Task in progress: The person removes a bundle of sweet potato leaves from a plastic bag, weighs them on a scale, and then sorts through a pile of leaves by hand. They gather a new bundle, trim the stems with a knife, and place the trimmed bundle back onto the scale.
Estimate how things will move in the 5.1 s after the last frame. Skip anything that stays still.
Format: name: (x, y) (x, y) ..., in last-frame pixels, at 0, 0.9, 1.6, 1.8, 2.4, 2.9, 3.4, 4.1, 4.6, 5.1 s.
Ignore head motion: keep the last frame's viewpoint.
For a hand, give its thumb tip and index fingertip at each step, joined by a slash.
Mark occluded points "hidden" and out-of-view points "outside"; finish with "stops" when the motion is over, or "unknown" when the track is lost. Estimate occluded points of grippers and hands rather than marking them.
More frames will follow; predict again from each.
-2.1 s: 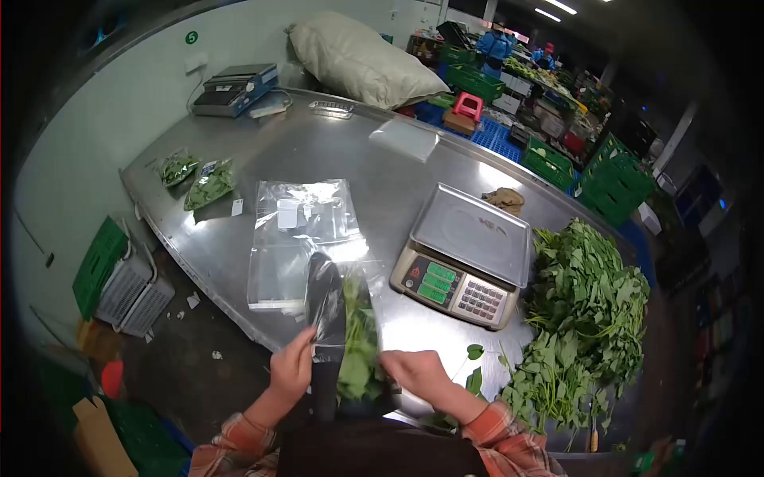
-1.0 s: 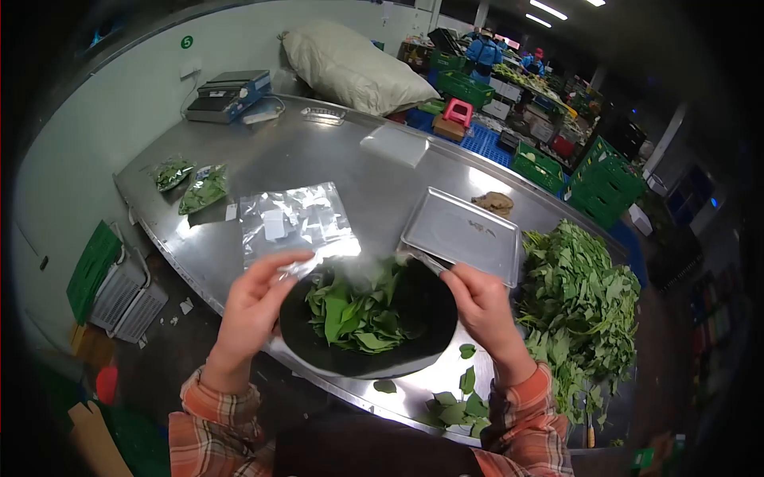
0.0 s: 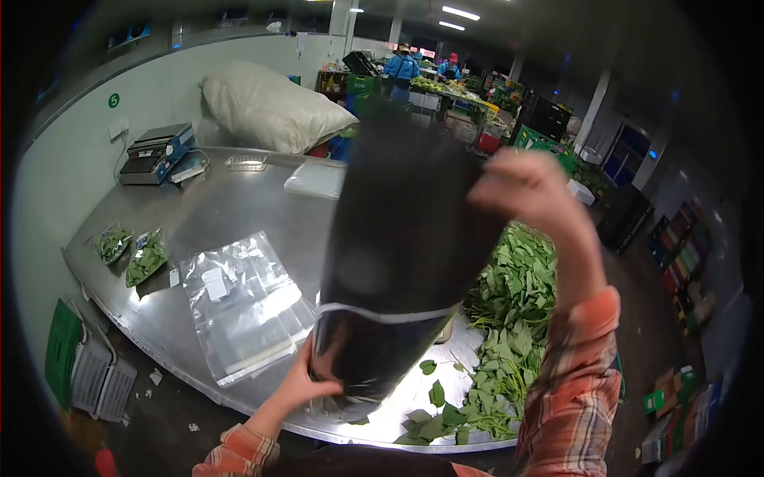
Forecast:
clear plastic bag of sweet potato leaves: (368, 364) (347, 353) (314, 359) (317, 405) (328, 414) (326, 416) (326, 416) (325, 412) (321, 411) (321, 406)
flexible black sheet: (400, 238) (416, 248) stops
left hand: (339, 385)/(317, 337) (318, 369)/(319, 335) (255, 417)/(259, 402) (298, 476)/(307, 471) outside outside outside outside outside/(317, 475) (282, 438)/(278, 435)
right hand: (482, 196)/(474, 187) (376, 318)/(372, 322) (410, 366)/(404, 360) (408, 442)/(400, 438) outside outside outside outside (386, 462)/(373, 456) (371, 410)/(372, 418)

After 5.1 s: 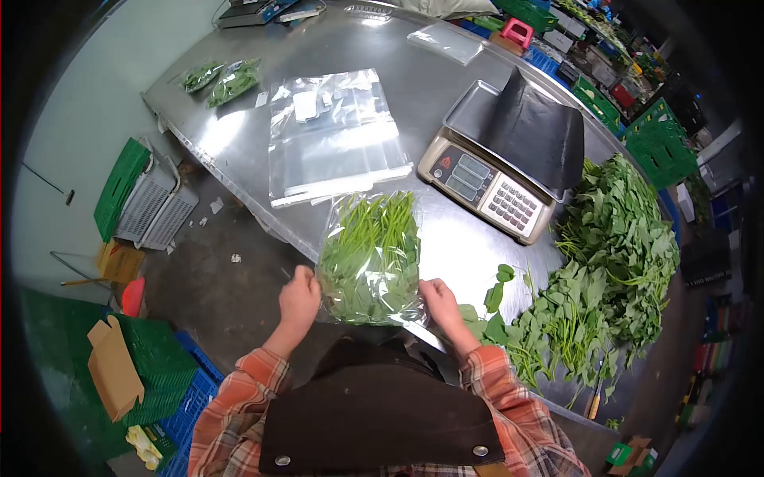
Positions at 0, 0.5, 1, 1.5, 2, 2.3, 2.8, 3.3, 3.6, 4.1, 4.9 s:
clear plastic bag of sweet potato leaves: (371, 259) (355, 181) (239, 83) stops
small bundle of sweet potato leaves: hidden hidden hidden (546, 353) (554, 339) (545, 344) (536, 298) (496, 265) (527, 277) (550, 312) (540, 301)
left hand: (313, 277)/(310, 273) (316, 173)/(314, 177) (270, 92)/(285, 92) (528, 351)/(521, 365) (559, 347)/(550, 343) (551, 359)/(547, 359) (536, 317)/(531, 327) (498, 273)/(498, 274) (525, 289)/(524, 288) (552, 324)/(549, 330) (539, 347)/(537, 330)
right hand: (424, 280)/(420, 291) (450, 255)/(427, 260) (517, 341)/(516, 341) (548, 372)/(551, 372) (543, 361)/(552, 362) (550, 348)/(535, 347) (552, 354)/(550, 339) (543, 373)/(533, 374) (563, 348)/(571, 353) (540, 353)/(534, 357) (534, 335)/(527, 335)

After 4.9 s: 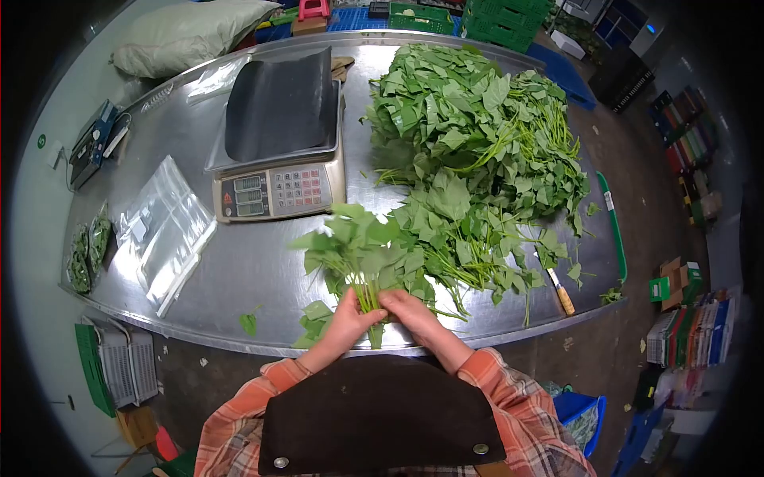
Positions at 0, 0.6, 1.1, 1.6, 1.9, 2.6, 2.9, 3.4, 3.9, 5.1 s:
small bundle of sweet potato leaves: (359, 262) (341, 265) (319, 247) (325, 258) (327, 263) (302, 251) (343, 244) (355, 250) (342, 260) (312, 260)
left hand: (385, 310)/(375, 293) (354, 288)/(353, 288) (305, 266)/(317, 273) (360, 286)/(363, 285) (356, 283)/(361, 287) (327, 272)/(328, 273) (362, 280)/(367, 277) (389, 285)/(399, 283) (379, 287)/(378, 292) (337, 269)/(338, 269)
right hand: (380, 298)/(377, 301) (381, 309)/(375, 307) (438, 328)/(447, 326) (384, 320)/(397, 321) (380, 317)/(391, 315) (405, 316)/(415, 301) (477, 270)/(479, 278) (411, 306)/(400, 319) (411, 281)/(400, 281) (398, 343)/(392, 327)

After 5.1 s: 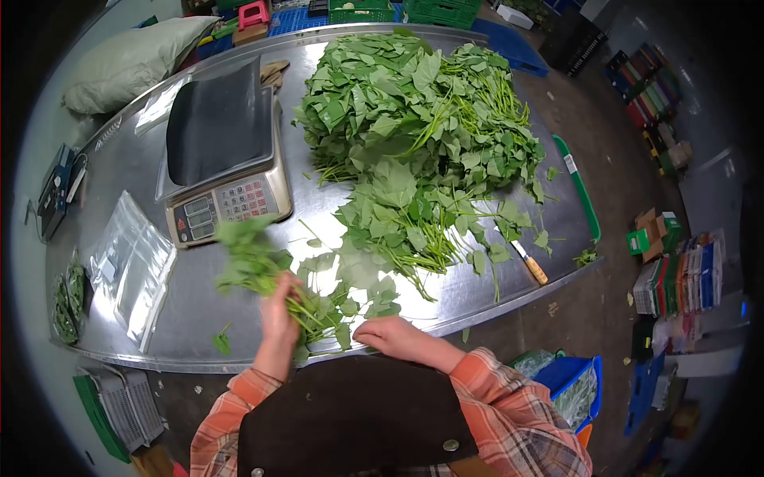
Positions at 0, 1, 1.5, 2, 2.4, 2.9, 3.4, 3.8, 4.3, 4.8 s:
small bundle of sweet potato leaves: (263, 272) (296, 264) (300, 275) (304, 278) (301, 278) (301, 279) (304, 279) (281, 277) (293, 285) (300, 281)
left hand: (288, 277)/(290, 277) (320, 284)/(333, 280) (321, 301)/(329, 292) (319, 305)/(328, 298) (316, 303)/(327, 298) (323, 302)/(331, 295) (319, 298)/(333, 292) (287, 297)/(295, 293) (314, 299)/(315, 289) (327, 307)/(324, 291)
right hand: (362, 341)/(353, 326) (366, 291)/(364, 282) (345, 282)/(345, 280) (336, 300)/(338, 305) (338, 294)/(339, 296) (329, 296)/(331, 289) (340, 297)/(336, 290) (365, 283)/(374, 269) (334, 291)/(333, 292) (325, 304)/(332, 293)

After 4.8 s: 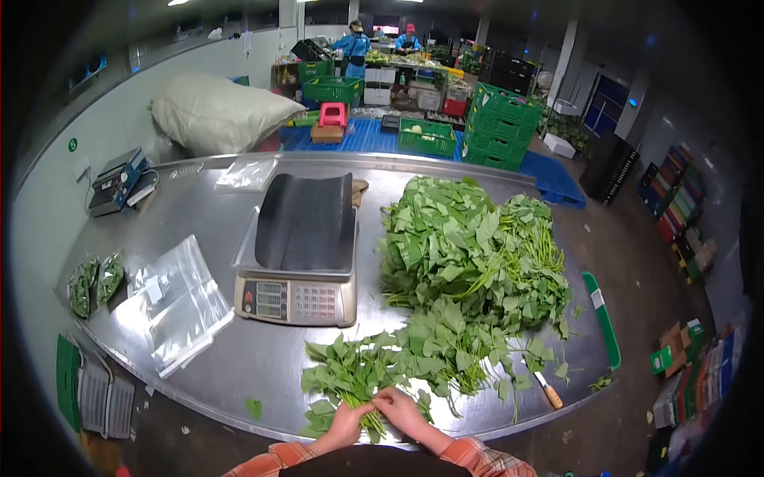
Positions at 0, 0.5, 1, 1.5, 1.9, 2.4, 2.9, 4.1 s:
small bundle of sweet potato leaves: (353, 379) (357, 382) (362, 382) (345, 377) (341, 384) (374, 379) (350, 398) (338, 356)
left hand: (371, 405)/(371, 392) (367, 404)/(374, 400) (365, 399)/(373, 400) (363, 396)/(367, 389) (363, 398)/(369, 403) (381, 395)/(384, 398) (342, 415)/(354, 415) (360, 376)/(365, 372)
right hand: (372, 401)/(379, 395) (381, 408)/(381, 403) (374, 406)/(377, 403) (404, 386)/(401, 387) (404, 396)/(400, 397) (388, 418)/(381, 413) (440, 418)/(445, 411) (396, 447)/(387, 435)

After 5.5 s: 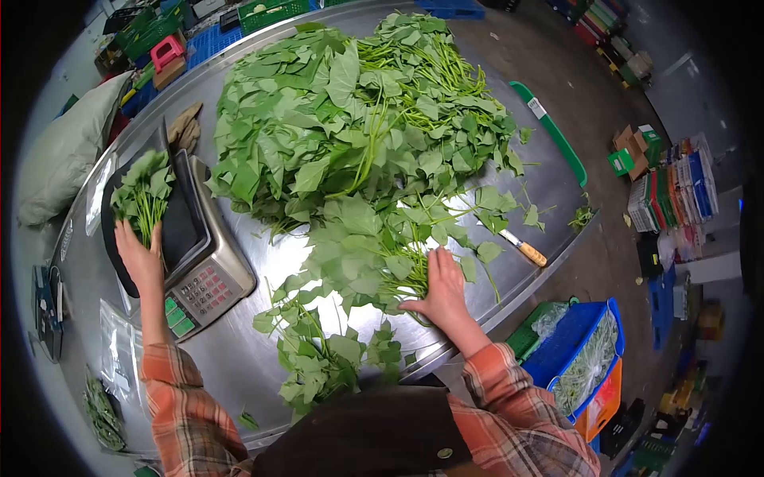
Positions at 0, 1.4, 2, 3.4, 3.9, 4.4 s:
small bundle of sweet potato leaves: (144, 197) (131, 242) stops
large loose bunch of sweet potato leaves: (376, 250) (308, 405) (283, 400) (286, 418) (270, 412) (280, 419)
small sprig of green leaves: hidden hidden hidden hidden (264, 372) (425, 268)
left hand: (156, 226)/(127, 219) (332, 425)/(319, 393) (267, 403)/(255, 378) (268, 428)/(296, 429) (259, 400)/(261, 377) (288, 438)/(278, 406)
right hand: (412, 297)/(436, 255) (360, 377)/(349, 349) (407, 276)/(406, 270) (302, 367)/(293, 350) (301, 389)/(287, 373) (439, 283)/(422, 277)

